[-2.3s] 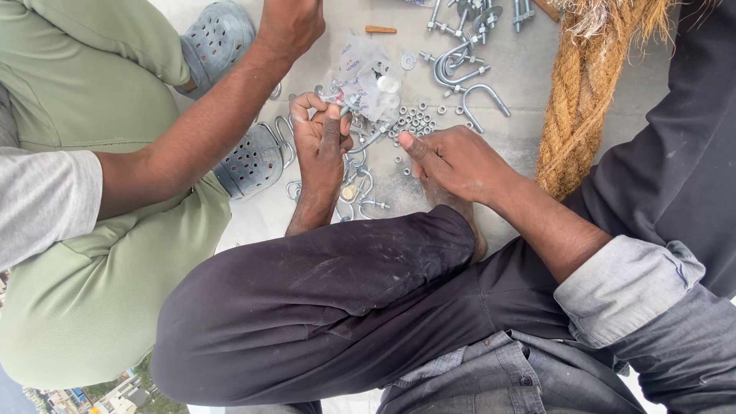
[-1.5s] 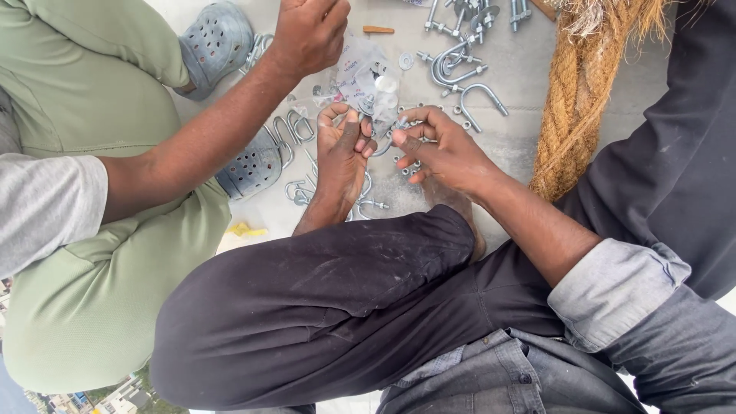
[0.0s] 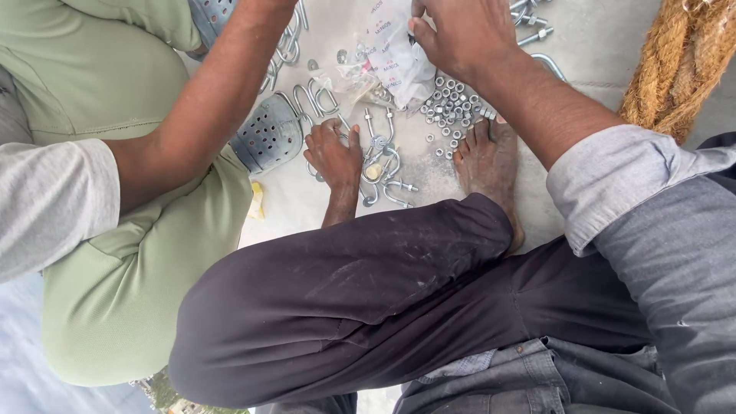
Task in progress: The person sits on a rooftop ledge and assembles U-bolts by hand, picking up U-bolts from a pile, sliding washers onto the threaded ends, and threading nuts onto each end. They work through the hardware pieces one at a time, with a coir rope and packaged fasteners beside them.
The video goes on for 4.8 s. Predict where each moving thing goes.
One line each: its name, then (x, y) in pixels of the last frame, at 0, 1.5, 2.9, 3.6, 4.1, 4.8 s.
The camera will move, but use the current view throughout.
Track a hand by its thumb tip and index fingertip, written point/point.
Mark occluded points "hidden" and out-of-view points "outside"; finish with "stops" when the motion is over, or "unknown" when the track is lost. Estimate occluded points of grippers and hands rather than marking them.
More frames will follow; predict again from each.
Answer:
steel U-bolt: hidden (361, 70) (380, 67) (392, 64) (397, 68) (384, 78)
flat steel washers: hidden (403, 30) (405, 46) (388, 39) (396, 51) (389, 55)
left hand: (357, 122)/(342, 112) (340, 47)/(342, 44) (360, 34)/(359, 39) (379, 54)/(373, 44) (390, 78)/(384, 51) (382, 73)/(380, 60)
right hand: (416, 28)/(429, 18) (407, 29)/(408, 19) (411, 48)/(412, 41) (401, 53)/(409, 46) (405, 59)/(407, 32) (432, 87)/(436, 64)

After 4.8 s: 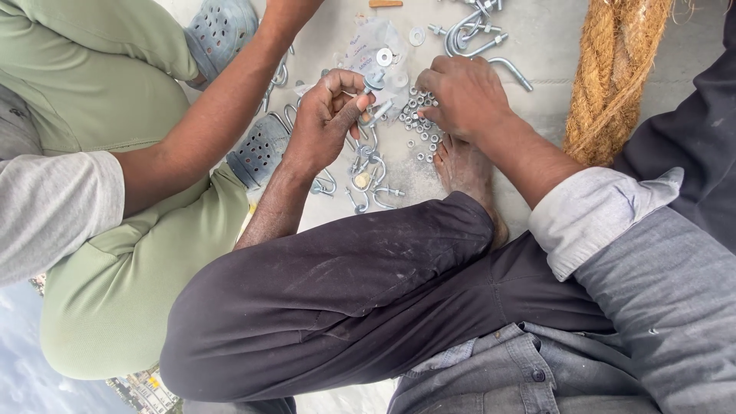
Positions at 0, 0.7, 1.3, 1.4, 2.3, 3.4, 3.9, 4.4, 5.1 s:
steel U-bolt: (370, 102) (372, 100) (378, 100) (376, 100) (378, 100) (385, 106) stops
flat steel washers: (374, 82) (376, 81) (384, 79) (381, 80) (383, 80) (390, 90) (397, 87) (399, 81) (400, 89)
small hex nut: hidden (402, 54) (405, 72) (403, 72) (400, 72) (406, 83) (408, 83) (408, 76) (404, 77)
left hand: (368, 98)/(366, 86) (368, 97)/(368, 90) (369, 94)/(367, 84) (368, 94)/(367, 85) (369, 95)/(367, 86) (372, 96)/(369, 89) (377, 98)/(374, 92) (382, 94)/(378, 89) (384, 103)/(380, 97)
right hand: (417, 108)/(420, 86) (406, 61)/(408, 48) (403, 79)/(396, 62) (402, 79)/(396, 65) (394, 82)/(414, 76) (402, 94)/(412, 76) (407, 71)/(425, 90) (408, 78)/(416, 83) (410, 74)/(421, 81)

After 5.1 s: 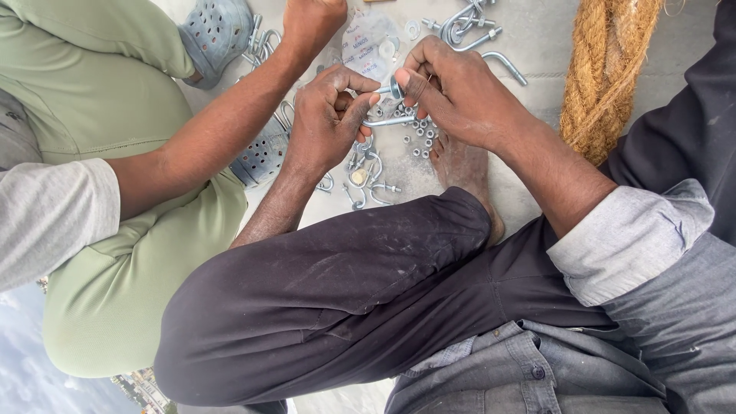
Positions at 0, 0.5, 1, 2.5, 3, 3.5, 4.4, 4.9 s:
steel U-bolt: (383, 106) (378, 100) (375, 100) (383, 108) (381, 113) (374, 102) (363, 95) (368, 97)
flat steel washers: (394, 87) (390, 78) (387, 78) (398, 88) (397, 96) (387, 79) (371, 70) (376, 73)
small hex nut: (399, 75) (397, 76) (393, 74) hidden hidden (392, 77) (376, 65) (381, 70)
left hand: (378, 101)/(374, 96) (370, 96)/(367, 90) (363, 92)/(360, 88) (377, 92)/(369, 106) (378, 97)/(367, 109) (370, 89)/(363, 104) (355, 82)/(357, 107) (361, 89)/(363, 108)
right hand: (404, 72)/(416, 79) (397, 86)/(403, 75) (389, 82)/(394, 64) (394, 78)/(406, 75) (396, 71)/(422, 104) (392, 81)/(409, 80) (477, 105)/(460, 95) (420, 97)/(424, 83)

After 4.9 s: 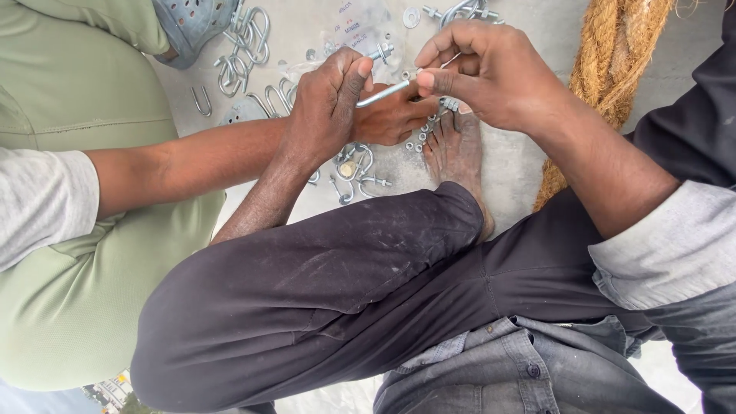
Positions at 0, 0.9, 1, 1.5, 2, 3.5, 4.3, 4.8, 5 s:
steel U-bolt: (373, 78) (369, 77) (369, 79) (370, 86) (366, 76) (354, 58) (516, 21) stops
flat steel washers: (383, 53) (380, 51) (382, 53) (383, 61) (380, 48) (356, 31) (534, 27) stops
small hex nut: (389, 49) (388, 47) (390, 48) (390, 58) (386, 45) (360, 26) (544, 28) stops
small hex nut: (417, 75) (411, 87) (410, 89) (407, 96) (400, 85) (386, 59) hidden hidden hidden
left hand: (367, 68)/(364, 90) (365, 62)/(366, 93) (364, 61)/(366, 93) (367, 70)/(360, 86) (365, 61)/(361, 80) (342, 46)/(343, 72) (323, 116)/(312, 113) (313, 80)/(329, 69) (352, 110)/(354, 99)
right hand: (427, 83)/(432, 67) (393, 88)/(404, 83) (394, 79)/(407, 84) (403, 67)/(436, 123) (412, 68)/(422, 106) (473, 64)/(425, 69) (497, 29)/(531, 5) (413, 77)/(423, 75) (411, 63)/(418, 58)

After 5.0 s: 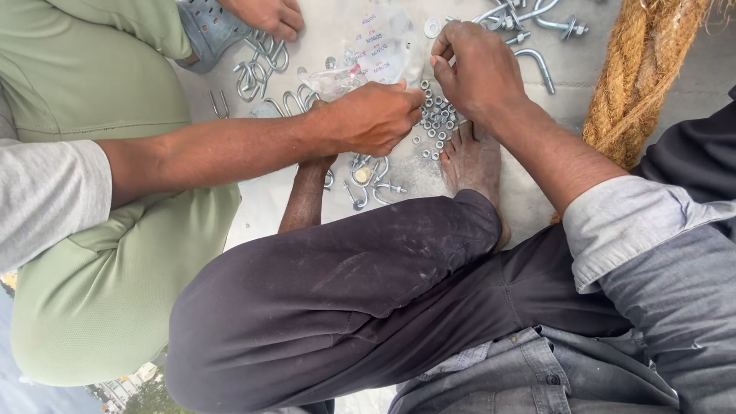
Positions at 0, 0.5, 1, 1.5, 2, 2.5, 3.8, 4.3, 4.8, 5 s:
steel U-bolt: hidden (366, 201) (410, 84) (409, 46) (407, 73) (400, 83) (410, 86) (407, 80) (410, 97) (412, 75)
flat steel washers: hidden hidden hidden hidden (487, 52) (445, 102) (448, 115) (437, 107) (402, 120) (408, 111)
left hand: (371, 107)/(374, 97) (435, 161)/(452, 146) (388, 93)/(394, 105) (380, 49)/(391, 59) (385, 66)/(391, 69) (383, 75)/(396, 65) (395, 72)/(414, 68) (392, 69)/(409, 62) (397, 79)/(407, 74) (394, 76)/(411, 80)
right hand: (438, 62)/(445, 57) (419, 57)/(422, 47) unknown

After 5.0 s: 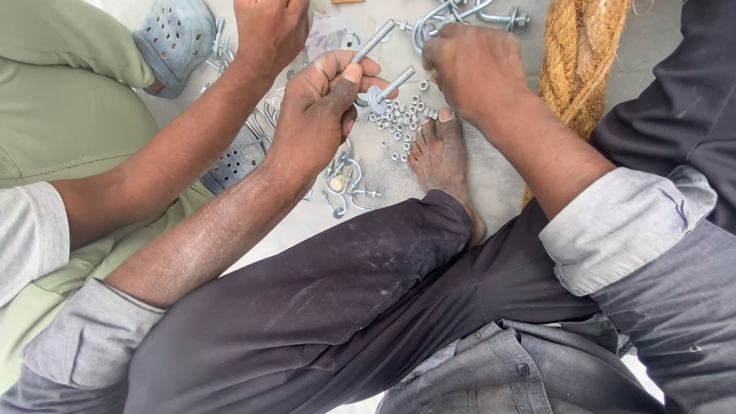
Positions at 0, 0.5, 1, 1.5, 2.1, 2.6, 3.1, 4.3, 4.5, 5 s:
steel U-bolt: (376, 66) (370, 62) (374, 65) (375, 66) (360, 45) (353, 47) (336, 40) (385, 83) stops
flat steel washers: (376, 100) (360, 95) (365, 95) (367, 95) (360, 75) (361, 68) (349, 58) (388, 106) stops
small hex nut: hidden (420, 48) (414, 72) (417, 80) (393, 52) (382, 47) (367, 36) (411, 100) stops
left hand: (358, 66)/(377, 71) (350, 64)/(366, 69) (348, 57)/(361, 67) (355, 58)/(364, 66) (336, 46)/(348, 59) (328, 48)/(341, 61) (321, 49)/(337, 56) (361, 71)/(370, 83) stops
right hand: (439, 68)/(435, 55) (422, 72)/(423, 53) (416, 84)/(412, 61) (424, 90)/(432, 87) (567, 38)/(431, 48) (551, 67)/(433, 57) (425, 96)/(424, 78) (415, 52)/(413, 31) (409, 59)/(408, 38) (440, 49)/(423, 66)

